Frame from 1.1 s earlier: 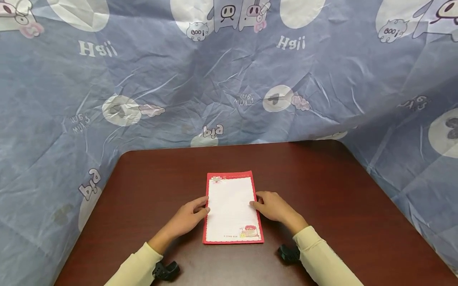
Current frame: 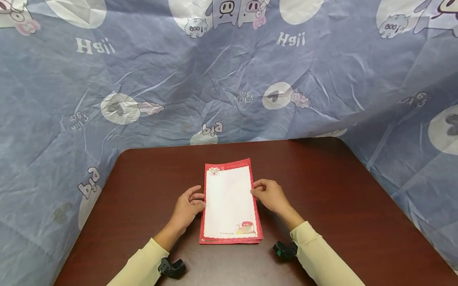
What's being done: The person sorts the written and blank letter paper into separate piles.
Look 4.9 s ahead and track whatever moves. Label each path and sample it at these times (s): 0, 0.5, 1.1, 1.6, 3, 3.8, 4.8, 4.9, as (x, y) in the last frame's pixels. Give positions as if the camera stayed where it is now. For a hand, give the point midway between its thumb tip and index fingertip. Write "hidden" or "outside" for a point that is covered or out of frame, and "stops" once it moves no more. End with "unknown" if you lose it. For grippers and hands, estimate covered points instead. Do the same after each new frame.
blank red-bordered letter paper: (230, 202) (201, 196) (169, 209) stops
written red-bordered letter paper: hidden (229, 206) (229, 206) (229, 206) (229, 208) (245, 202) (293, 208) (292, 209)
left hand: (209, 196) (183, 192) (151, 200) (150, 202) (208, 201) (226, 198) (272, 204) (271, 203)
right hand: (257, 190) (229, 183) (196, 191) (198, 195) (258, 199) (274, 191) (322, 198) (321, 197)

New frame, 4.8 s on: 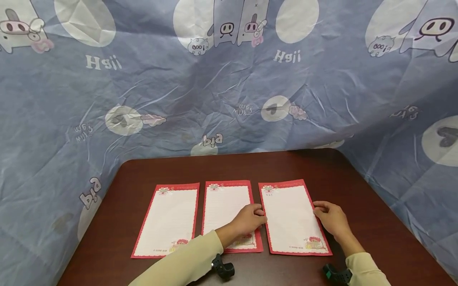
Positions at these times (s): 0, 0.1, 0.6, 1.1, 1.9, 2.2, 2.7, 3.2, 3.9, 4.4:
blank red-bordered letter paper: (230, 215) (230, 215) (230, 215) (230, 215) (226, 214) (227, 213) (214, 210) (179, 216) (169, 217) (169, 218)
left hand: (271, 213) (270, 212) (252, 206) (212, 202) (212, 207) (210, 204) (194, 202) (160, 207) (149, 210) (182, 201)
right hand: (320, 207) (320, 207) (298, 205) (264, 205) (257, 205) (258, 202) (244, 196) (210, 200) (201, 207) (227, 200)

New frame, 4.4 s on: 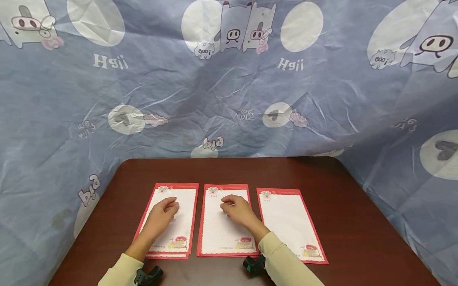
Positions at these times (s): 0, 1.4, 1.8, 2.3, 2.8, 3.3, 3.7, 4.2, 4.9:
written red-bordered letter paper: (227, 219) (228, 219) (233, 215) (257, 213) (285, 219) (290, 223) stops
left hand: (182, 202) (212, 211) (211, 208) (235, 204) (264, 208) (271, 213) (266, 213) (232, 207) (212, 209)
right hand: (226, 203) (255, 207) (260, 203) (284, 202) (312, 209) (316, 213) (308, 209) (272, 211) (255, 211)

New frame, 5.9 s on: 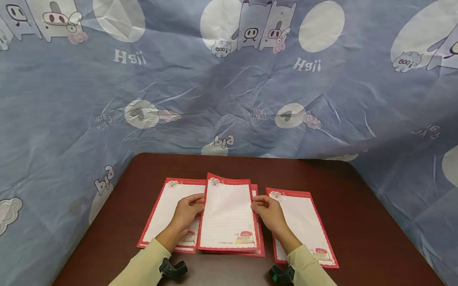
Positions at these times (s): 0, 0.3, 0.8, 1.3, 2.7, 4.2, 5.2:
blank red-bordered letter paper: (228, 214) (212, 209) (183, 210) (177, 213) stops
written red-bordered letter paper: hidden (241, 218) (241, 218) (241, 218) (241, 217) (295, 219) (302, 226)
left hand: (209, 201) (193, 198) (164, 198) (160, 203) (224, 207) (271, 207) (274, 213)
right hand: (256, 202) (240, 200) (212, 205) (206, 209) (265, 210) (324, 211) (316, 216)

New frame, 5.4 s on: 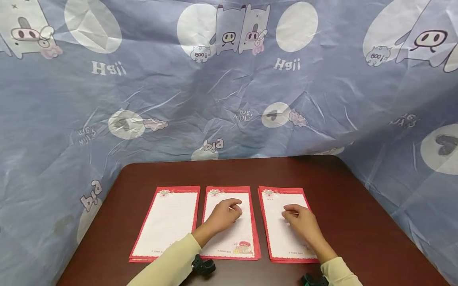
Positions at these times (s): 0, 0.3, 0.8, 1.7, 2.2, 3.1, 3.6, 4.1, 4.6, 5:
blank red-bordered letter paper: (229, 222) (229, 222) (226, 221) (221, 218) (224, 216) (173, 220) (170, 223) stops
left hand: (247, 208) (222, 207) (212, 210) (201, 206) (205, 205) (155, 206) (152, 206) (202, 207) (214, 211) (211, 208)
right hand: (290, 211) (271, 211) (256, 212) (249, 201) (252, 200) (203, 208) (210, 211) (255, 206) (258, 211) (261, 208)

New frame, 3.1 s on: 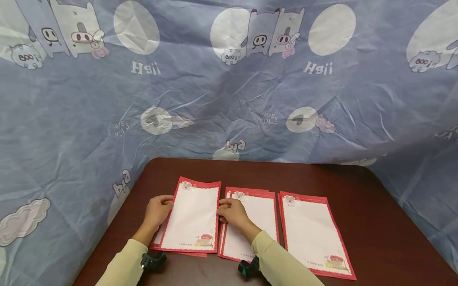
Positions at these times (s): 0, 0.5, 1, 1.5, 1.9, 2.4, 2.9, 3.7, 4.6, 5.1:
written red-bordered letter paper: (251, 226) (251, 226) (251, 226) (250, 226) (249, 226) (253, 226) (281, 226) (318, 235) stops
left hand: (177, 200) (174, 200) (222, 206) (234, 211) (231, 208) (235, 209) (262, 209) (295, 215) (251, 204) (236, 206)
right hand: (222, 207) (229, 210) (275, 211) (278, 216) (281, 213) (282, 211) (313, 211) (345, 218) (300, 213) (282, 214)

